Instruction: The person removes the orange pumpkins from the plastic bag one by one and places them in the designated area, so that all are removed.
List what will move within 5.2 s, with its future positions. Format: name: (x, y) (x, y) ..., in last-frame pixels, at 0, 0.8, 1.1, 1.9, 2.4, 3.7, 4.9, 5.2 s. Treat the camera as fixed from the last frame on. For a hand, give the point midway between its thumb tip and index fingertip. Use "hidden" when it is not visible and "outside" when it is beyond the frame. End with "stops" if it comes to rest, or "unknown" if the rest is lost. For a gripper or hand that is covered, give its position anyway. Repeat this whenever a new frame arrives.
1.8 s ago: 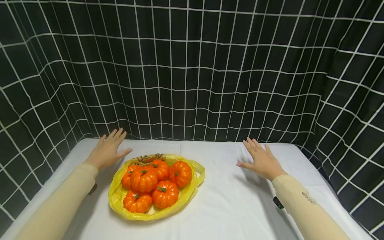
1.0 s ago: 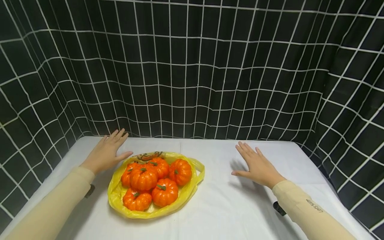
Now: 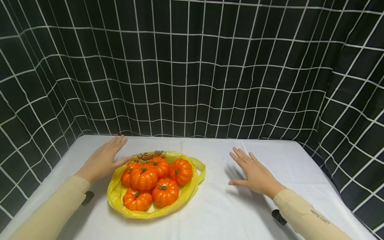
left hand: (143, 146) (142, 153) (143, 154) (142, 157) (141, 157) stops
right hand: (234, 163) (229, 167) (226, 167) (215, 167) (208, 167) (193, 167) (190, 166) (193, 163)

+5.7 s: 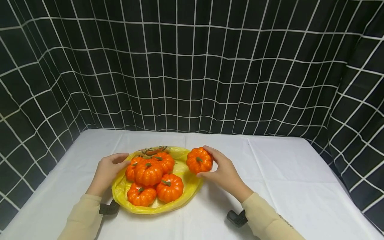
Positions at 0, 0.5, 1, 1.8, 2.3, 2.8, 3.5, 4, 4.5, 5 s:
small orange pumpkin: (199, 161) (215, 164) (221, 165) (231, 164) (233, 169) (232, 170) stops
right hand: (207, 156) (222, 159) (228, 159) (238, 158) (240, 162) (239, 163) (239, 164) (240, 166) (246, 166) (251, 169)

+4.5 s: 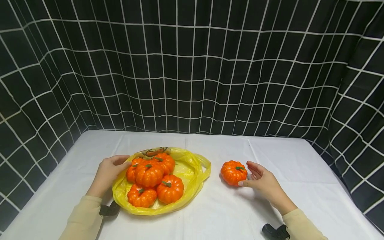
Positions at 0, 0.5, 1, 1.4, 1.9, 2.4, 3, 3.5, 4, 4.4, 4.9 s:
small orange pumpkin: (149, 173) (149, 173) (149, 173) (149, 173) (149, 173) (149, 173) (149, 173) (149, 173) (150, 173) (151, 171) (165, 169)
right hand: (246, 167) (251, 170) (232, 172) (216, 173) (202, 174) (179, 171) (166, 165) (165, 164) (162, 165) (164, 161) (177, 161)

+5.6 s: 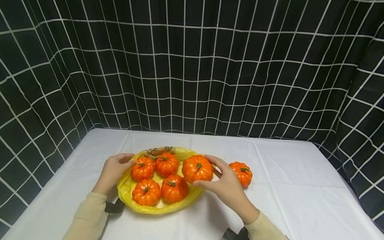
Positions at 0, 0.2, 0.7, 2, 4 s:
small orange pumpkin: (197, 170) (206, 173) (231, 176) (270, 173) (274, 179)
right hand: (206, 164) (214, 167) (236, 169) (274, 167) (278, 170)

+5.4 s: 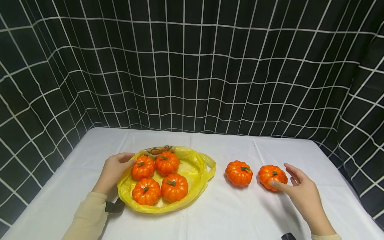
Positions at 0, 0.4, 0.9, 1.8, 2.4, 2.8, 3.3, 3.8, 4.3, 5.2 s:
small orange pumpkin: (175, 188) (175, 188) (175, 188) (175, 188) (175, 188) (175, 187) (176, 185) (186, 178) (200, 176) (239, 173)
right hand: (278, 166) (262, 166) (241, 168) (197, 170) (185, 175) (183, 177) (183, 175) (192, 170) (206, 168) (242, 166)

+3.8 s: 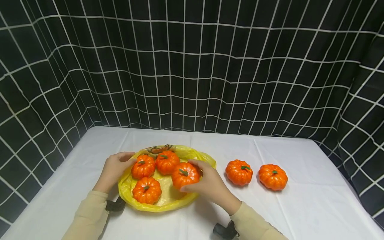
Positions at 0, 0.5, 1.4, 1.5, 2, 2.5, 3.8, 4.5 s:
small orange pumpkin: (186, 177) (200, 175) (240, 173) (244, 172) (267, 168) (289, 163) (309, 176) (308, 179)
right hand: (193, 169) (207, 167) (243, 165) (247, 164) (269, 159) (290, 154) (312, 166) (309, 168)

